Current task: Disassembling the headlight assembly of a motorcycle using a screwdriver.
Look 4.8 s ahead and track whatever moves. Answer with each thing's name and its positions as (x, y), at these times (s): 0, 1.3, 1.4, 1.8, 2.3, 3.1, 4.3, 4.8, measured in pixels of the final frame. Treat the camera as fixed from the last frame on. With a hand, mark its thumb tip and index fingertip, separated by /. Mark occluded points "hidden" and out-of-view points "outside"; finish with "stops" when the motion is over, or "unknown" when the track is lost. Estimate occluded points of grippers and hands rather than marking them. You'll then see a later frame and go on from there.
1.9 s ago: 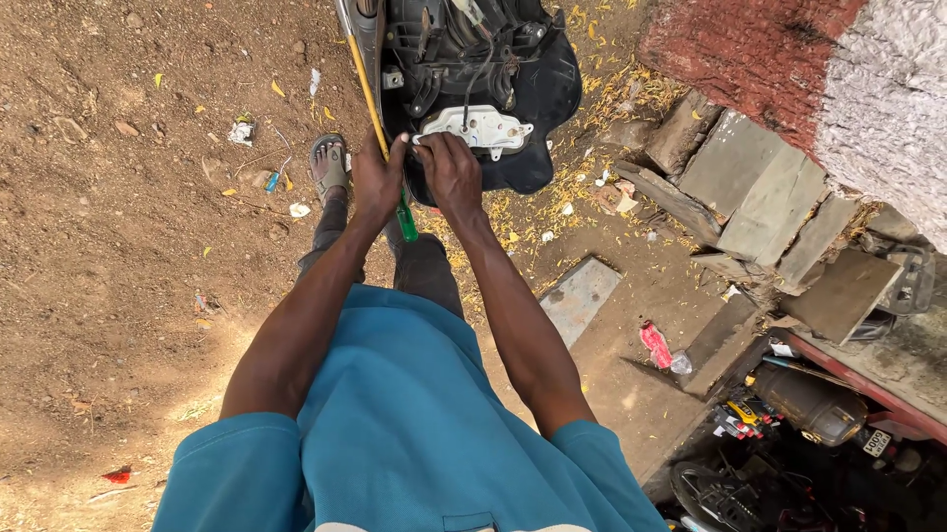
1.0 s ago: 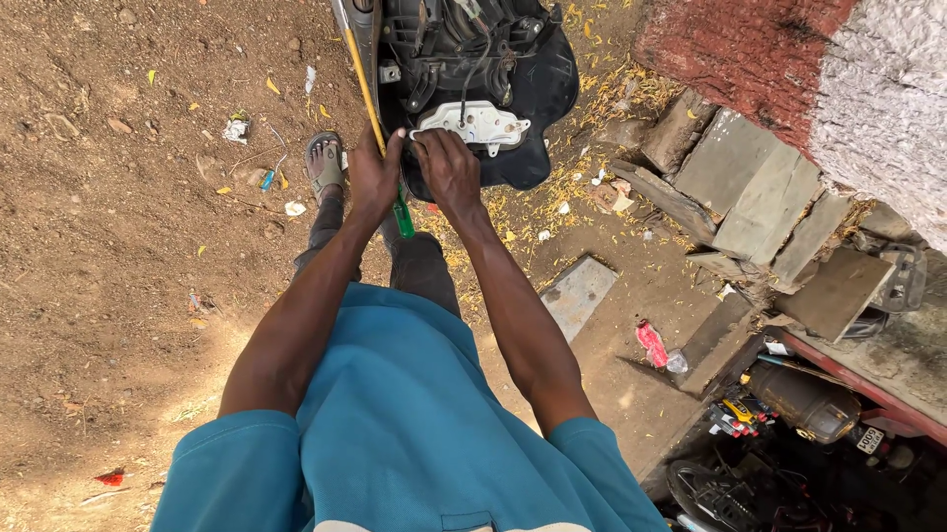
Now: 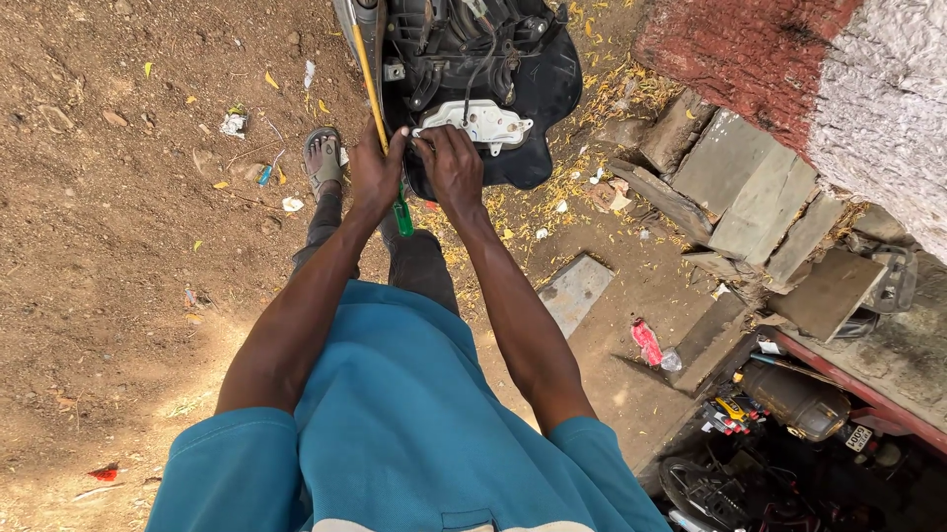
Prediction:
left hand: (405, 130)/(390, 118) (404, 129)/(391, 121) (405, 130)/(392, 121) (406, 128)/(391, 127) (406, 130)/(394, 135) (410, 133)/(394, 139) stops

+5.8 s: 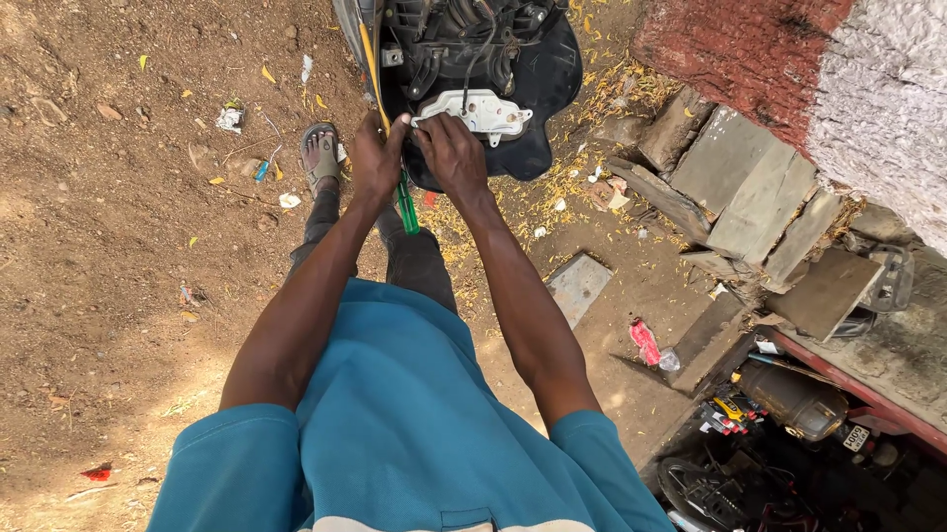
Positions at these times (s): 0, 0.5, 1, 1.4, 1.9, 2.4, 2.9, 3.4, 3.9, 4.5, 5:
long yellow screwdriver with green handle: (383, 112) (385, 112) (305, 149) (379, 134) (445, 138) (447, 129) (445, 126) (461, 137) (461, 130) (465, 117) (478, 113)
handful of small metal screws: hidden hidden hidden (399, 194) (446, 204) (456, 186) hidden hidden hidden hidden hidden
small metal screw: hidden hidden hidden hidden hidden hidden hidden hidden (508, 214) (516, 113) hidden
left hand: (405, 116)/(390, 135) (407, 122)/(390, 134) (293, 172)/(322, 201) (363, 142)/(377, 193) (428, 149)/(438, 197) (435, 137)/(441, 184) (429, 138)/(434, 185) (444, 144)/(450, 193) (460, 131)/(449, 183) (479, 138)/(489, 133) (473, 138)/(479, 125)
right hand: (418, 131)/(423, 125) (417, 123)/(427, 122) (480, 163)/(467, 185) (436, 214)/(441, 207) (456, 209)/(463, 192) (447, 215)/(456, 209) (441, 213)/(455, 200) (457, 215)/(471, 196) (510, 224)/(518, 210) (521, 122)/(525, 110) (510, 113)/(517, 102)

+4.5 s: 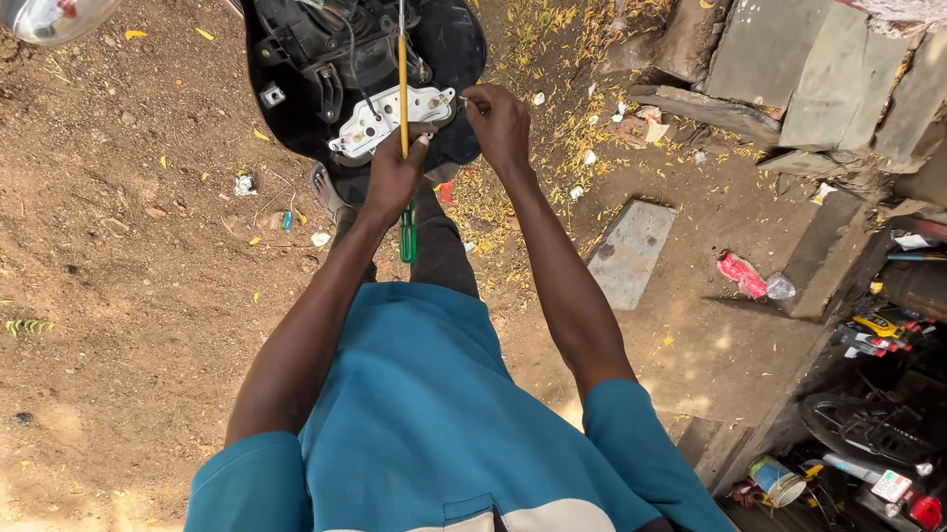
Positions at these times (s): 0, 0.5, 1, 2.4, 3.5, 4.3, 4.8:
long yellow screwdriver with green handle: (404, 124) (417, 115) (428, 102) stops
left hand: (425, 139)/(435, 130) (420, 141)/(424, 126) (431, 114)/(433, 97) (426, 124)/(426, 100) stops
right hand: (470, 105)/(469, 92) (457, 101)/(459, 88) (456, 104)/(460, 93) (448, 103)/(453, 93) (449, 109)/(456, 102) (442, 100)/(456, 103) (454, 106)/(455, 97)

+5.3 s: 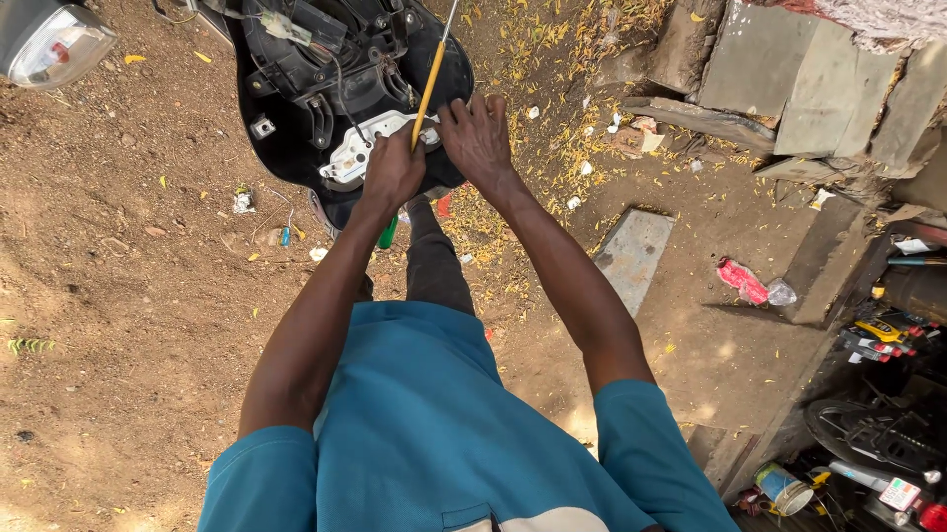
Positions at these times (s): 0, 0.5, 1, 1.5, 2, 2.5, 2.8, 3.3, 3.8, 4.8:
long yellow screwdriver with green handle: (420, 121) (361, 143) (365, 154) (297, 162) (334, 153) (346, 157) (363, 157) (362, 162) stops
small metal screw: hidden hidden hidden (431, 221) (441, 135) hidden hidden hidden hidden hidden
left hand: (421, 142)/(420, 123) (379, 157)/(415, 155) (370, 155)/(425, 143) (321, 168)/(352, 187) (359, 174)/(375, 203) (369, 173)/(377, 211) (381, 184)/(386, 215) stops
right hand: (442, 123)/(449, 110) (491, 173)/(479, 171) (404, 226)/(408, 202) (433, 220)/(436, 206) (443, 142)/(447, 131) (441, 141)/(443, 133) (442, 142)/(442, 133) (437, 144)/(444, 138) stops

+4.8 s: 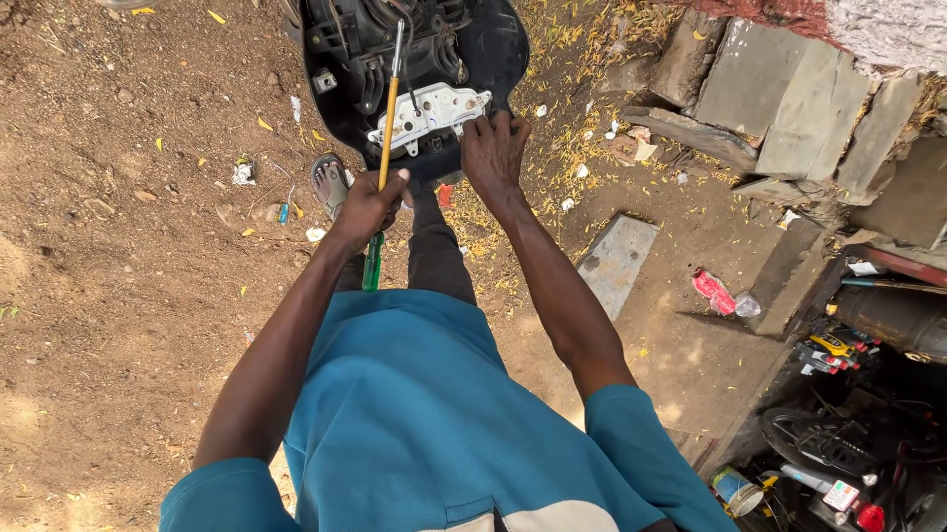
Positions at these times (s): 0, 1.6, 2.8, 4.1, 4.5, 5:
long yellow screwdriver with green handle: (386, 151) (365, 82) (415, 144) (312, 146) (333, 143) (339, 147)
left hand: (405, 173)/(406, 204) (390, 99)/(393, 141) (425, 148)/(487, 161) (358, 171)/(355, 201) (377, 177)/(385, 196) (381, 178)/(388, 198)

